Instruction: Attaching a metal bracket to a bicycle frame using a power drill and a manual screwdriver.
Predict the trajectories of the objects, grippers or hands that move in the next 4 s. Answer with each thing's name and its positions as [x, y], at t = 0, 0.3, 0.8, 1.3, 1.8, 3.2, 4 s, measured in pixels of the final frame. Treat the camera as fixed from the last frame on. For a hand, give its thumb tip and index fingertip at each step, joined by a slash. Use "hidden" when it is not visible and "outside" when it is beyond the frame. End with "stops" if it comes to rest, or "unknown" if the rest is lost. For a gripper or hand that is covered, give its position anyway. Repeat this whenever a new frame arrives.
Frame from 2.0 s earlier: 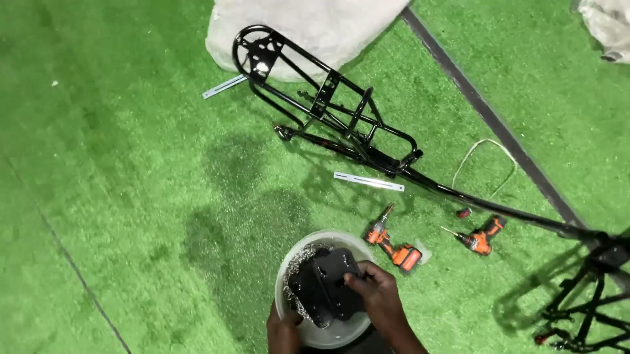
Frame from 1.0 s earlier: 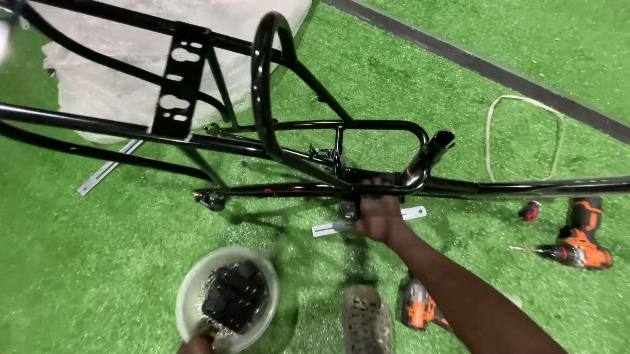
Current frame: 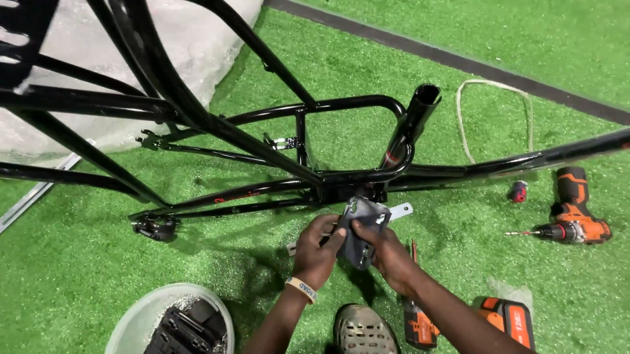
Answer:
black bracket plate: [361, 232] [357, 236] [355, 213] [347, 197] [349, 193] [345, 187] [345, 187]
orange cordless drill with black chuck: [578, 229] [578, 229] [578, 229] [578, 229] [578, 229] [578, 229] [551, 273]
left hand: [342, 227]/[340, 215] [337, 229]/[339, 217] [328, 233]/[326, 216] [328, 212]/[322, 205] [328, 205]/[323, 204] [359, 229]/[350, 218] [328, 262]/[323, 243]
right hand: [352, 223]/[345, 224] [362, 238]/[369, 221] [374, 213]/[378, 211] [363, 200]/[367, 202] [366, 198]/[370, 199] [487, 226]/[497, 208] [495, 263]/[493, 248]

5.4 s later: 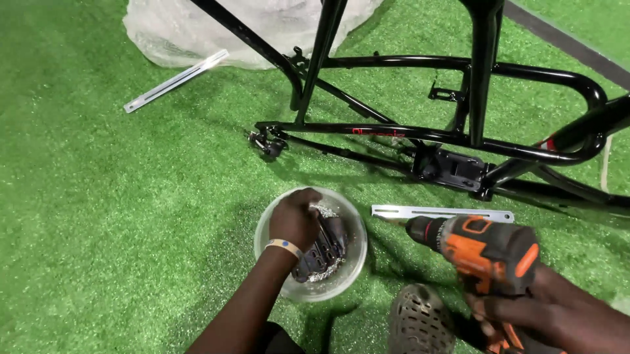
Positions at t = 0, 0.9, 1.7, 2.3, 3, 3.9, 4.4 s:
black bracket plate: [453, 170] [453, 170] [453, 170] [453, 170] [453, 170] [444, 173] [440, 172]
orange cordless drill with black chuck: [482, 251] [486, 243] [537, 230] [548, 229] [537, 232] [503, 178] [487, 168]
left hand: [309, 215]/[323, 209] [315, 213]/[315, 207] [403, 232]/[409, 229] [411, 213]/[412, 206] [416, 214]/[417, 205] [438, 190]/[438, 197] [448, 187]/[450, 190]
right hand: [477, 313]/[456, 292] [460, 294]/[457, 290] [511, 282]/[508, 287] [519, 282]/[518, 291] [500, 277]/[523, 306] [490, 206]/[499, 224] [479, 198]/[493, 219]

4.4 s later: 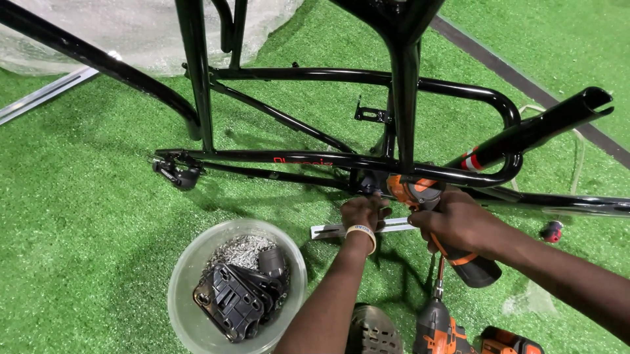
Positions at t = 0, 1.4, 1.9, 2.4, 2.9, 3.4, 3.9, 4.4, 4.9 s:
orange cordless drill with black chuck: [413, 190] [401, 181] [403, 178] [396, 177] [411, 179] [402, 182] [408, 186] [414, 170] [417, 168]
left hand: [381, 199]/[383, 200] [368, 201]/[377, 196] [379, 201]/[391, 195] [376, 200]/[382, 194] [385, 192]/[386, 196] [394, 191]/[391, 195] [393, 195]/[389, 193] [390, 194]/[389, 197] [384, 199]/[385, 199]
right hand: [409, 220]/[424, 241] [406, 214]/[405, 217] [407, 205]/[402, 206] [410, 208]/[404, 206] [415, 207]/[418, 199] [417, 212]/[415, 214] [413, 216]/[425, 228] [414, 205]/[422, 209] [410, 196]/[432, 215]

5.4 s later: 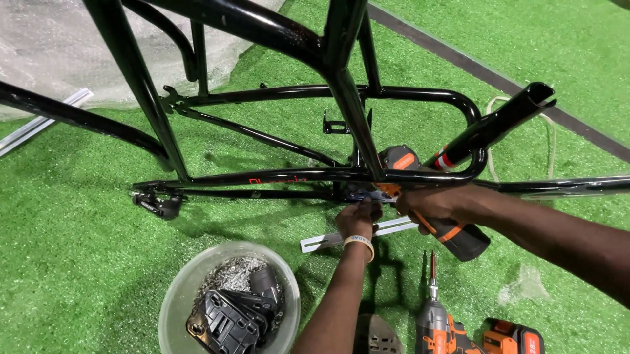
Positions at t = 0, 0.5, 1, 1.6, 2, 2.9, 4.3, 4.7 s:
black bracket plate: [362, 193] [362, 192] [364, 193] [371, 196] [371, 209] [375, 193] stops
orange cordless drill with black chuck: [396, 172] [389, 171] [402, 174] [489, 231] [533, 258] [534, 251] [446, 207] [435, 184]
left hand: [374, 197]/[373, 201] [368, 200]/[370, 204] [371, 198]/[373, 201] [368, 208]/[369, 215] [361, 223]/[362, 219] [377, 203]/[379, 205] [366, 201]/[360, 205] [360, 210]/[363, 208]
right hand: [401, 205]/[406, 214] [400, 202]/[403, 214] [408, 210]/[423, 226] [468, 269]/[483, 283] [496, 292]/[517, 298] [496, 290]/[503, 290] [440, 241]/[441, 239] [432, 216]/[443, 224]

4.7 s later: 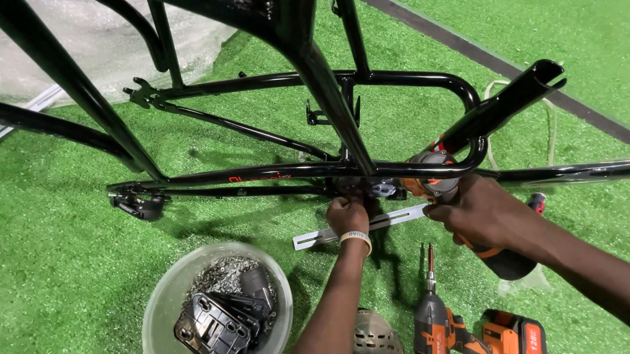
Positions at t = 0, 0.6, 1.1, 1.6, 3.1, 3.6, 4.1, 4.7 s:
orange cordless drill with black chuck: [430, 178] [428, 174] [425, 169] [423, 168] [417, 169] [413, 173] [417, 177] [428, 175]
right hand: [427, 213]/[439, 220] [427, 211]/[435, 206] [426, 207]/[438, 218] [418, 207]/[424, 207] [418, 205]/[433, 220] [407, 209]/[424, 219] [404, 217]/[426, 231] [425, 218]/[439, 227]

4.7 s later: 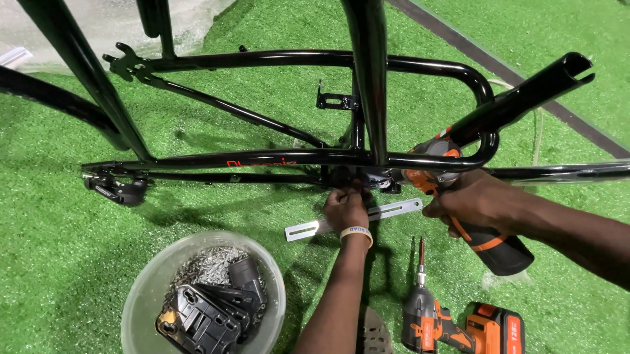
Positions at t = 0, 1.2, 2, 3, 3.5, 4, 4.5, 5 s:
orange cordless drill with black chuck: [433, 166] [425, 164] [430, 164] [429, 199] [455, 238] [397, 264] [412, 262] [453, 251]
small silver screw: hidden hidden hidden hidden hidden hidden [222, 252] [315, 214]
left hand: [353, 191]/[354, 190] [349, 173]/[354, 192] [349, 191]/[341, 189] [360, 197]/[350, 189] [247, 262]/[245, 261] [211, 262]/[214, 267] [239, 252]/[239, 258] [314, 218]/[313, 208]
right hand: [427, 210]/[441, 219] [419, 201]/[433, 213] [425, 206]/[436, 218] [434, 237]/[449, 253] [442, 288]/[445, 288] [381, 335]/[377, 332] [390, 326]/[399, 324] [420, 305]/[429, 297]

